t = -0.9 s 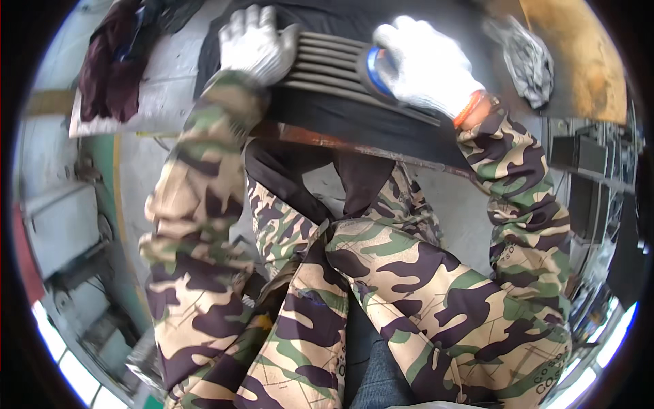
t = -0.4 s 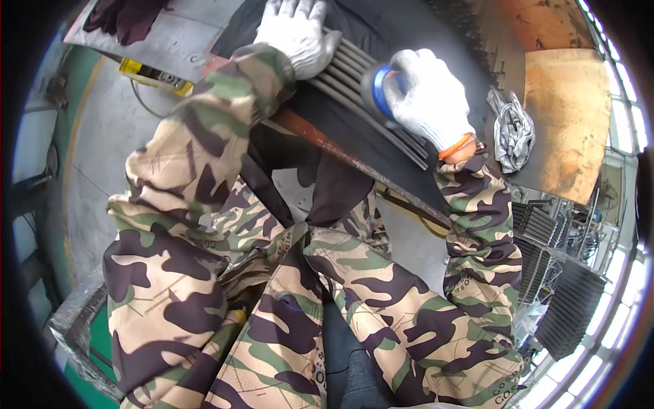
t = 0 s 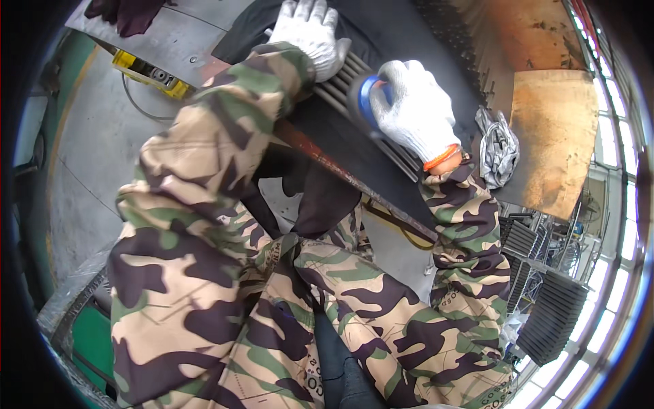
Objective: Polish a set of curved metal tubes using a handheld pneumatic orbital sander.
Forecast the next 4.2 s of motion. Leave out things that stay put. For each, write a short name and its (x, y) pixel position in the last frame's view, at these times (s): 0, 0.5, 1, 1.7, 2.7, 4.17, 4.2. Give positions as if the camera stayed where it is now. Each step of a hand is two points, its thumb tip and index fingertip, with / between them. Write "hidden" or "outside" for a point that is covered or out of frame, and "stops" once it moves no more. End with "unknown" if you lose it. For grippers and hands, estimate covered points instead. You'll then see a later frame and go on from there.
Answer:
blue pneumatic orbital sander: (372, 101) (380, 100) (395, 102) (407, 119) (425, 130) (424, 87) (426, 82)
bunch of curved metal tubes: (345, 87) (346, 85) (340, 85) (330, 99) (353, 104) (350, 115) (344, 113)
left hand: (342, 38)/(327, 6) (339, 40)/(325, 5) (330, 32)/(322, 5) (307, 41)/(303, 20) (322, 42)/(320, 16) (319, 62)/(319, 37) (314, 60)/(313, 36)
right hand: (380, 87)/(388, 75) (387, 83)/(392, 71) (385, 88)/(391, 75) (398, 106)/(406, 101) (408, 112)/(417, 106) (416, 67)/(419, 64) (424, 71)/(427, 66)

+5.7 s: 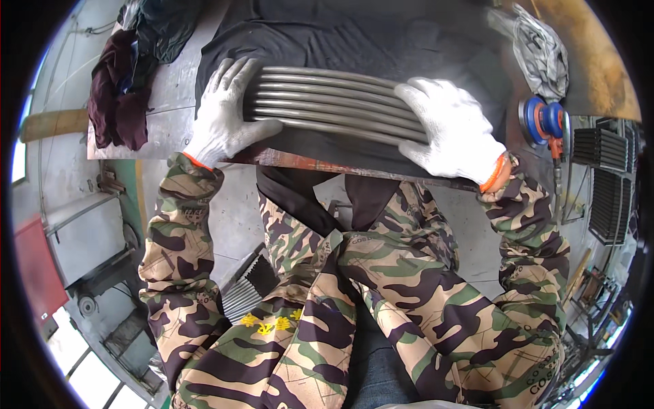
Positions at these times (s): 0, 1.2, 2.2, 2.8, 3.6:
bunch of curved metal tubes: (332, 102) (334, 104) (328, 103) (314, 106) (330, 108)
dark green scouring pad: (484, 81) (484, 81) (326, 95) (302, 90) (398, 106)
left hand: (273, 121)/(256, 61) (283, 135)/(263, 68) (288, 134)/(279, 75) stops
right hand: (414, 147)/(402, 90) (409, 143)/(413, 79) (344, 121)/(326, 79) (326, 104)/(308, 71) (426, 121)/(390, 82)

